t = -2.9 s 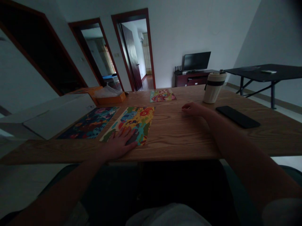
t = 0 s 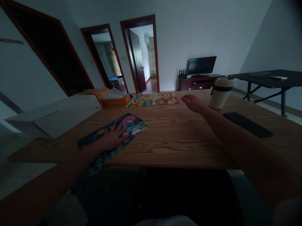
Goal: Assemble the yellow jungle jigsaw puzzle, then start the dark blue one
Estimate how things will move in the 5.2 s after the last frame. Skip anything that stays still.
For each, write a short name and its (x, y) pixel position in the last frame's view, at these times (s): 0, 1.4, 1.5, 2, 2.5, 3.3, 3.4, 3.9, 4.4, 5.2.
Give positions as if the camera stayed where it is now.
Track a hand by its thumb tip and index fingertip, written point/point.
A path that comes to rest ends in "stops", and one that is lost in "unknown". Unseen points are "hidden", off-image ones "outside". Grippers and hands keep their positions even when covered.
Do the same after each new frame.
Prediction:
pink and purple corner puzzle piece: hidden hidden hidden (188, 116) (188, 116) (188, 110) (189, 111) (192, 114) hidden hidden
right hand: (181, 98)/(180, 99) (192, 107)/(191, 109) (192, 107)/(191, 109) (185, 113)/(184, 114) (184, 116)/(184, 115) (188, 107)/(187, 109) (190, 109)/(188, 109) (192, 114)/(193, 112) (184, 110)/(184, 111) (180, 114)/(182, 113)

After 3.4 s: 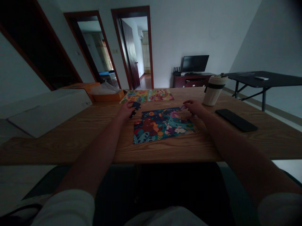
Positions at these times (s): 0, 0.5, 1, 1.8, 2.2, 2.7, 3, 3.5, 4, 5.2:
navy and purple corner puzzle piece: (135, 109) (137, 113) (132, 114) stops
pink and purple corner puzzle piece: (184, 108) (187, 110) hidden hidden hidden (196, 113) stops
teal puzzle section with pink flower: hidden hidden hidden hidden hidden hidden (170, 115) (166, 108) (162, 108) (160, 108)
left hand: (136, 109)/(135, 103) (137, 113)/(136, 109) (152, 126)/(151, 115) (153, 125)/(151, 116) (152, 125)/(151, 118) (153, 125)/(151, 119) (152, 125)/(152, 120) (159, 113)/(158, 111) (159, 112)/(159, 111) (157, 108)/(157, 110)
right hand: (184, 106)/(183, 105) (186, 110)/(187, 109) (179, 106)/(179, 107) (175, 110)/(177, 110) (174, 109)/(173, 111) (170, 114)/(169, 110) (169, 114)/(169, 111) (168, 106)/(168, 99) (162, 109)/(165, 98) (163, 108)/(163, 106)

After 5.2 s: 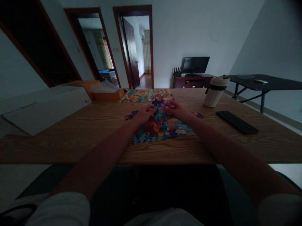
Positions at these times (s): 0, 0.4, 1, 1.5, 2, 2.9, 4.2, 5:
dark teal puzzle piece: hidden hidden hidden hidden hidden (175, 115) (176, 108) (176, 110)
left hand: (158, 108)/(157, 110) (158, 109)/(158, 109) (160, 111)/(159, 110) (159, 114)/(158, 111) (153, 118)/(152, 112) (155, 122)/(155, 117) (153, 119)/(153, 115) (154, 119)/(154, 115)
right hand: (164, 109)/(164, 106) (164, 108)/(166, 108) (163, 109)/(165, 109) (171, 107)/(170, 106) (172, 114)/(173, 110) (174, 118)/(175, 115) (173, 102)/(176, 104) (173, 107)/(178, 107)

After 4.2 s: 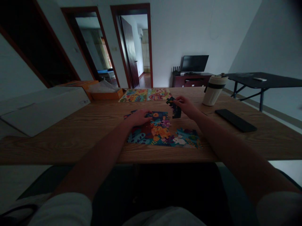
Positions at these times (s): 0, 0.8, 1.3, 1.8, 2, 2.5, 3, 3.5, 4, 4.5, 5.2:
dark teal puzzle piece: (175, 107) (175, 109) (183, 109) stops
left hand: (152, 118)/(152, 114) (152, 119)/(153, 114) (150, 118)/(149, 114) (151, 115)/(150, 112) (150, 111)/(150, 109) (150, 113)/(150, 110) (149, 121)/(150, 113) (150, 117)/(150, 114) (152, 117)/(151, 115) (151, 119)/(153, 112) (151, 111)/(151, 104)
right hand: (172, 101)/(175, 103) (172, 106)/(177, 106) (181, 108)/(183, 107) (161, 110)/(162, 110) (162, 110)/(162, 112) (162, 107)/(161, 108) (159, 118)/(163, 119) (158, 115)/(162, 117) (157, 114)/(158, 116) (155, 118)/(155, 116) (155, 109)/(156, 107)

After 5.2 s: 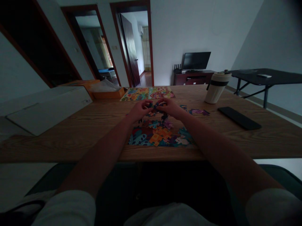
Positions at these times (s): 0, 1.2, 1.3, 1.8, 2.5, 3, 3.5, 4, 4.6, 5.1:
left hand: (153, 109)/(152, 102) (147, 103)/(145, 102) (147, 103)/(146, 101) (143, 110)/(142, 110) (144, 114)/(142, 112) (156, 131)/(158, 116) (160, 126)/(160, 116) (158, 129)/(158, 117) (153, 122)/(152, 111) (167, 147)/(173, 129)
right hand: (156, 107)/(157, 105) (165, 98)/(166, 96) (166, 98)/(166, 96) (183, 85)/(182, 88) (181, 107)/(182, 108) (174, 118)/(172, 111) (166, 126)/(163, 115) (167, 121)/(167, 112) (167, 116)/(168, 109) (179, 107)/(181, 109)

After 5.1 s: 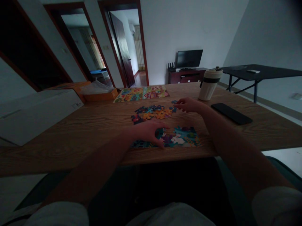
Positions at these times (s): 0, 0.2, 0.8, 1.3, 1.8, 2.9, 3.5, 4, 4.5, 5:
dark blue jigsaw puzzle: (160, 137) (161, 135) (158, 132) (157, 130) (155, 129) (152, 130) (149, 130) stops
left hand: (163, 148)/(169, 129) (163, 147)/(168, 129) (160, 143)/(165, 121) (158, 139)/(163, 119) (153, 140)/(158, 121) (163, 129)/(161, 120) (163, 119)/(159, 116) (154, 112)/(152, 113) (148, 109)/(147, 108) (149, 111)/(148, 109)
right hand: (174, 106)/(176, 108) (173, 107)/(175, 108) (174, 108)/(174, 109) (167, 123)/(164, 118) (167, 137)/(164, 130) (161, 116)/(157, 108) (156, 109)/(153, 104) (159, 104)/(155, 103) (176, 125)/(174, 119) (175, 128)/(173, 123)

